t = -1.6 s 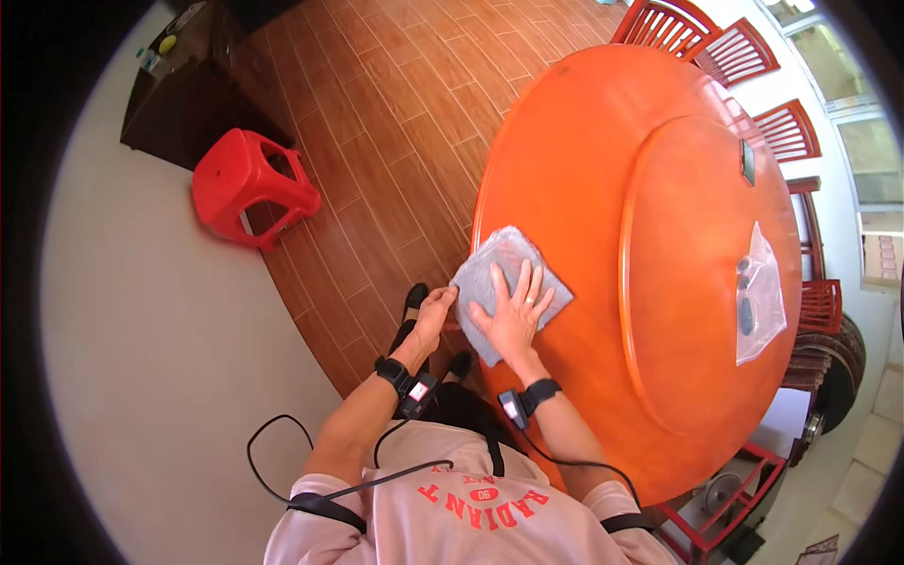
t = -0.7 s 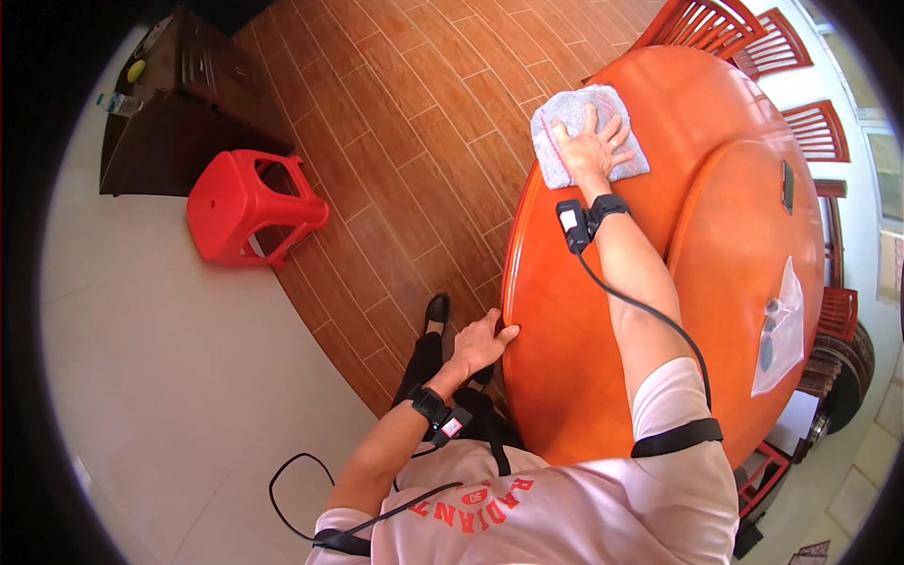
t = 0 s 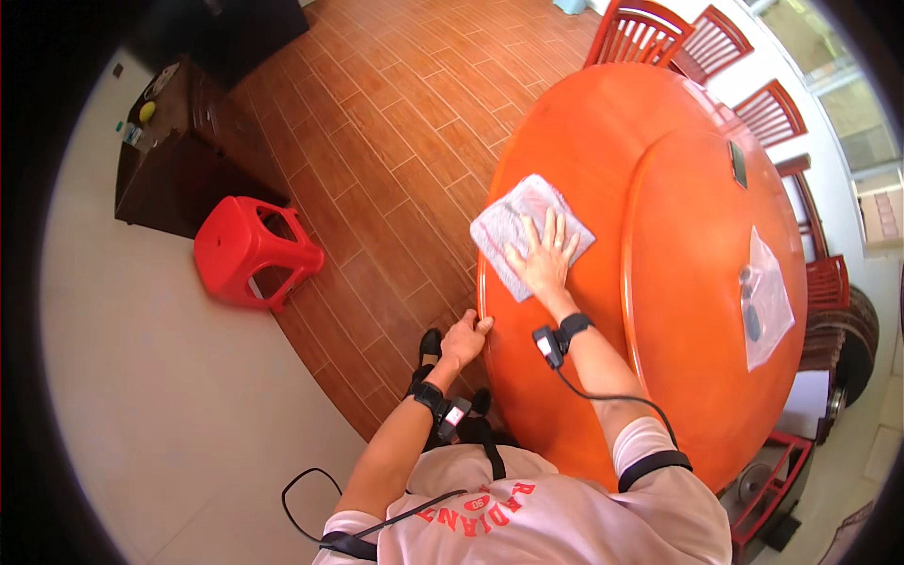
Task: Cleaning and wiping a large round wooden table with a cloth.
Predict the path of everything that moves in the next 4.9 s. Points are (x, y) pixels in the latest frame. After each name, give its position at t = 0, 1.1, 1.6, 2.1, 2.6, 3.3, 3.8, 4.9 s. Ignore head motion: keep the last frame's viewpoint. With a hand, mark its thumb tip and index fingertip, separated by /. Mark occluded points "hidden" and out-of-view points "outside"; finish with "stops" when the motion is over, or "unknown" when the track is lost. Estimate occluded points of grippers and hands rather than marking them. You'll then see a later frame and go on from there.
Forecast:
grey cleaning cloth: (531, 236) (591, 427) (580, 290) (591, 211) (597, 147) (515, 205) (616, 332) (703, 458)
left hand: (491, 316)/(476, 314) (479, 245)/(457, 251) (490, 218)/(475, 231) (491, 221)/(482, 231) (491, 276)/(481, 276) (455, 250)/(474, 256) (523, 253)/(518, 258) (574, 279)/(544, 278)
right hand: (509, 246)/(529, 215) (565, 428)/(598, 407) (553, 280)/(593, 267) unknown

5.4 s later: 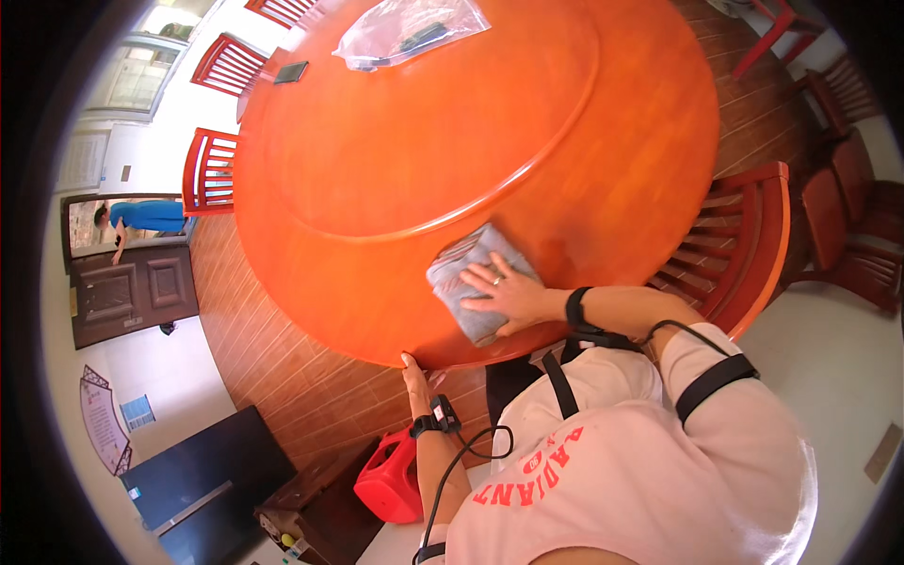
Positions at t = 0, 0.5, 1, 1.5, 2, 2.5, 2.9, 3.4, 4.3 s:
grey cleaning cloth: (483, 282) (438, 310) (431, 302) (453, 194) (460, 183) (534, 99) (526, 121) (462, 176) (588, 74)
round wooden lazy Susan turntable: (428, 99) (428, 99) (428, 99) (429, 86) (438, 87) (431, 77) (431, 75) (424, 84) (449, 75)
left hand: (402, 350)/(418, 357) (394, 360)/(407, 382) (332, 280)/(341, 279) (386, 211)/(378, 190) (395, 193)/(380, 176) (401, 178)/(374, 157) (366, 198)/(345, 179) (396, 184)/(383, 164) (396, 163)/(388, 139)
right hand: (501, 332)/(466, 299) (449, 351)/(429, 334) (424, 293)/(432, 276) (426, 200)/(466, 171) (440, 188)/(501, 163) (527, 93)/(583, 77) (517, 112)/(578, 106) (455, 168)/(511, 167) (578, 59)/(629, 62)

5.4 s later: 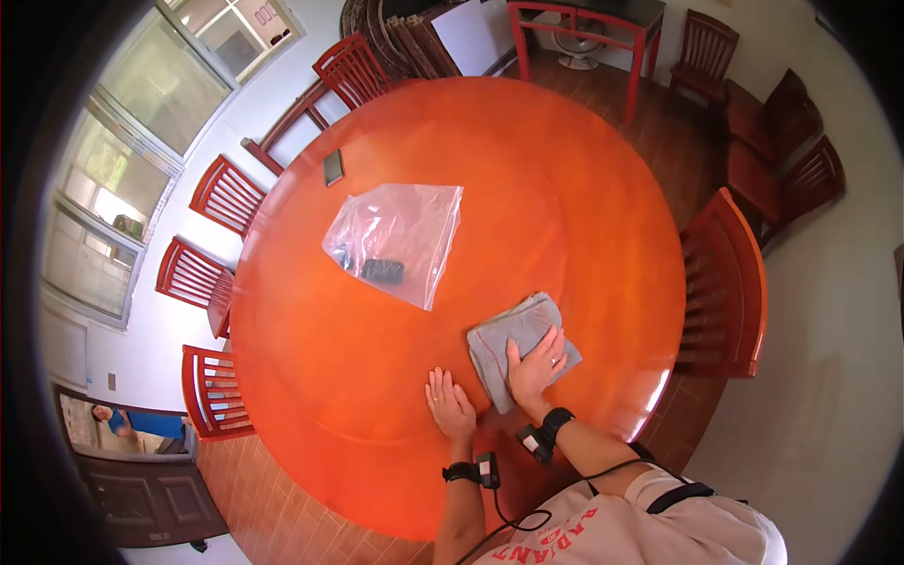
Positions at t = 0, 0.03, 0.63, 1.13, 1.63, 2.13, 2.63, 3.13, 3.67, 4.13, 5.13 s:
grey cleaning cloth: (521, 349) (521, 349) (554, 290) (552, 288) (521, 348) (509, 364) (511, 362) (514, 361) (532, 340) (550, 284) (523, 360)
round wooden lazy Susan turntable: (412, 277) (412, 278) (419, 294) (414, 302) (388, 303) (400, 302) (414, 295) (421, 291) (416, 291) (411, 291) (408, 321)
left hand: (454, 388)/(446, 373) (452, 388)/(444, 373) (432, 420)/(425, 403) (405, 440)/(400, 423) (473, 392)/(457, 378) (448, 400)/(435, 385) stops
right hand: (509, 344)/(554, 328) (509, 341)/(554, 325) (540, 285)/(578, 265) (541, 284)/(577, 268) (506, 353)/(550, 335) (490, 366)/(536, 350) unknown

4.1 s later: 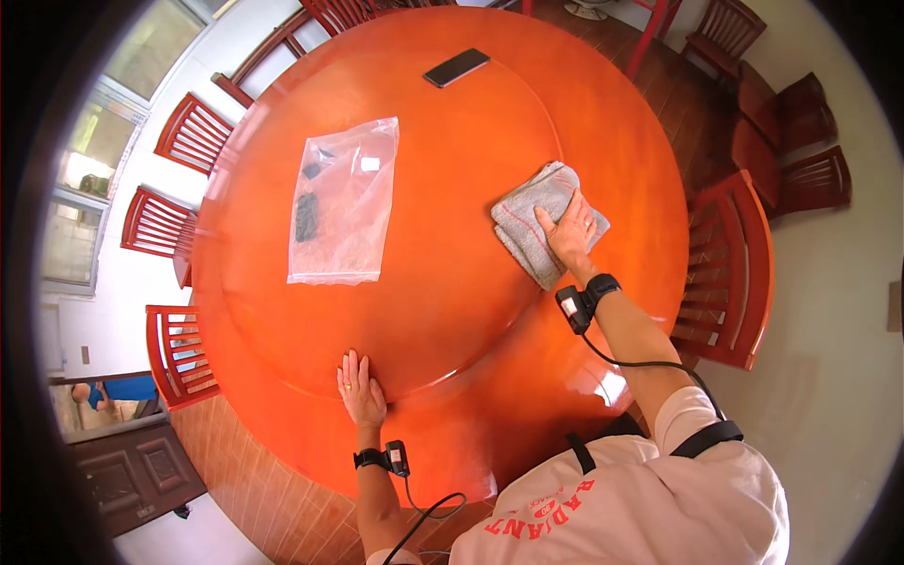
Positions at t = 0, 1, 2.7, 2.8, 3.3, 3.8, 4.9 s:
grey cleaning cloth: (549, 222) (516, 305) (531, 286) (531, 286) (531, 286) (531, 286) (542, 145)
round wooden lazy Susan turntable: (391, 222) (388, 258) (348, 395) (348, 395) (348, 395) (348, 395) (390, 204)
left hand: (372, 379)/(363, 357) (451, 357)/(432, 340) (402, 483)/(399, 476) (404, 480)/(403, 473) (405, 479)/(403, 471) (400, 451)/(397, 444) (405, 341)/(379, 333)
right hand: (535, 212)/(580, 190) (502, 316)/(555, 301) unknown

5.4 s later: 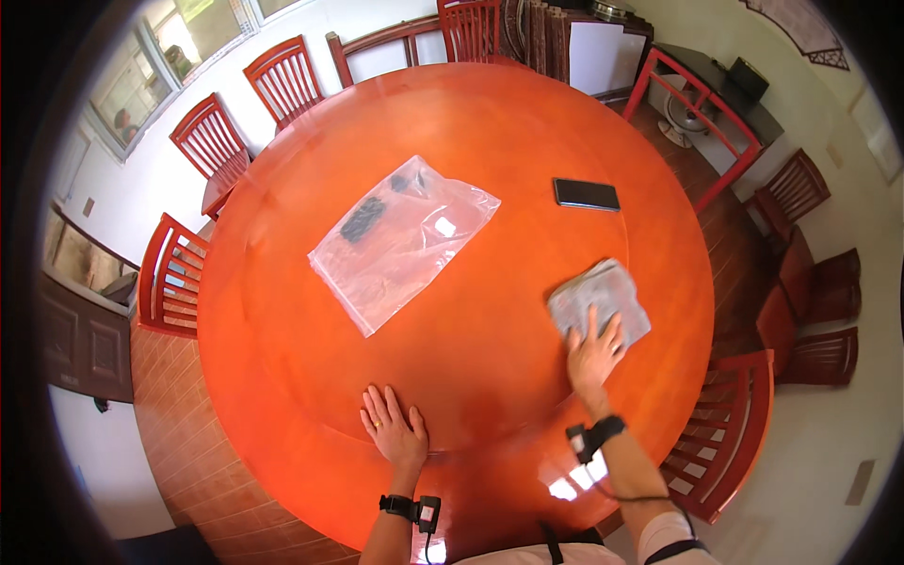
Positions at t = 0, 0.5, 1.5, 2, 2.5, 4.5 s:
grey cleaning cloth: (599, 308) (501, 388) (569, 339) (491, 382) (524, 383) (554, 365)
round wooden lazy Susan turntable: (442, 264) (391, 301) (367, 345) (374, 335) (335, 386) (336, 378)
right hand: (573, 333)/(595, 306) (471, 439)/(477, 404) (525, 384)/(543, 356) (457, 447)/(465, 411) (491, 458)/(493, 422) (508, 440)/(519, 402)

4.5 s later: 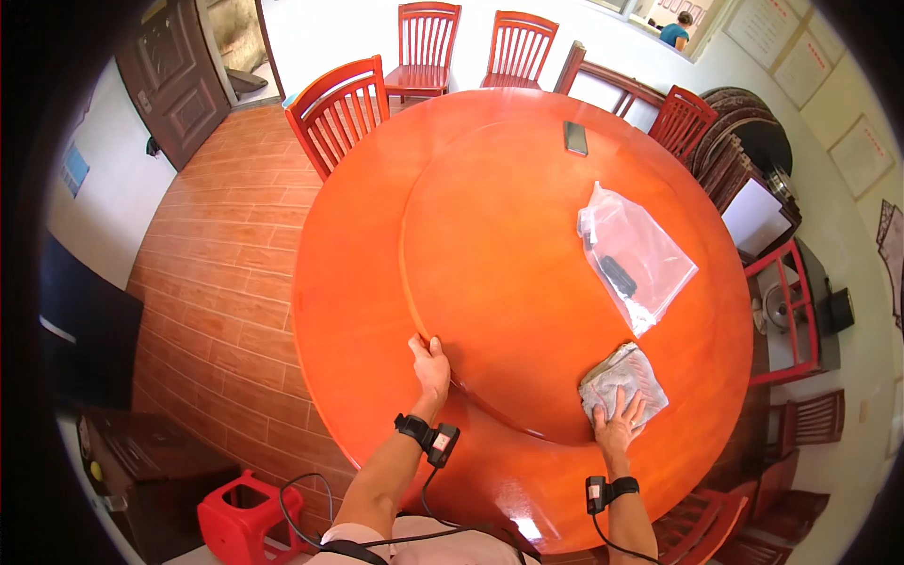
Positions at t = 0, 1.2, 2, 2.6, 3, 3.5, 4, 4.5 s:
grey cleaning cloth: (623, 390) (601, 392) (561, 392) (580, 392) (602, 403) (568, 383) (504, 327) (551, 315)
round wooden lazy Susan turntable: (555, 275) (560, 273) (554, 278) (567, 272) (551, 279) (558, 275) (591, 260) (662, 264)
left hand: (435, 338)/(419, 333) (428, 349)/(431, 356) (466, 385)/(468, 391) (446, 343)/(450, 348) (438, 348)/(444, 351) (471, 379)/(475, 386) (492, 388)/(496, 386) (557, 378)/(562, 372)
right hand: (592, 411)/(618, 389) (578, 429)/(596, 394) (525, 414)/(559, 391) (555, 430)/(577, 399) (576, 442)/(606, 403) (531, 408)/(568, 379) (469, 356)/(492, 319) (541, 355)/(544, 325)

